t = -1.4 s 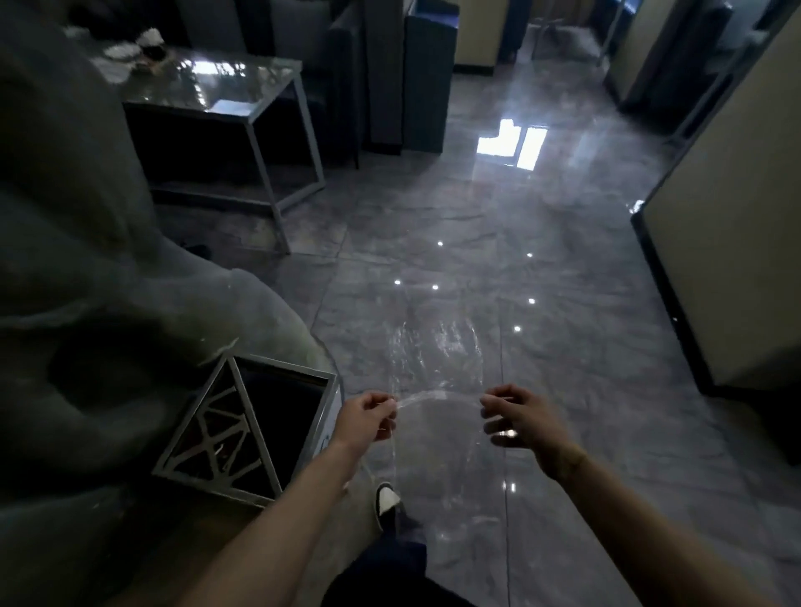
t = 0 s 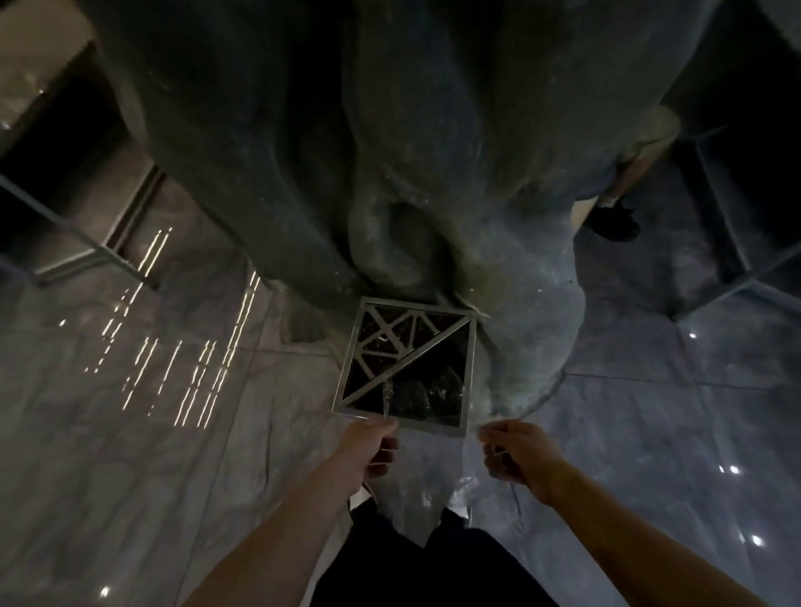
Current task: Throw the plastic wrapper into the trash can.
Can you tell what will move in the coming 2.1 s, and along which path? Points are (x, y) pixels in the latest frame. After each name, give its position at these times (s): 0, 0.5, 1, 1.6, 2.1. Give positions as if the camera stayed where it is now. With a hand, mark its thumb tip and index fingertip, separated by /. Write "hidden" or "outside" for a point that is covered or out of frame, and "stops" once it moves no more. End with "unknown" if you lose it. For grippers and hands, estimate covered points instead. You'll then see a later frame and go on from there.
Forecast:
clear plastic wrapper: (431, 428) (424, 422) (429, 416) (417, 414) (421, 419)
left hand: (398, 425)/(397, 432) (404, 432)/(404, 426) (402, 416)/(401, 419) (388, 404)/(389, 405) (387, 404)/(392, 408)
right hand: (479, 439)/(480, 440) (473, 428)/(479, 429) (464, 407)/(469, 407) (446, 400)/(449, 405) (453, 407)/(454, 405)

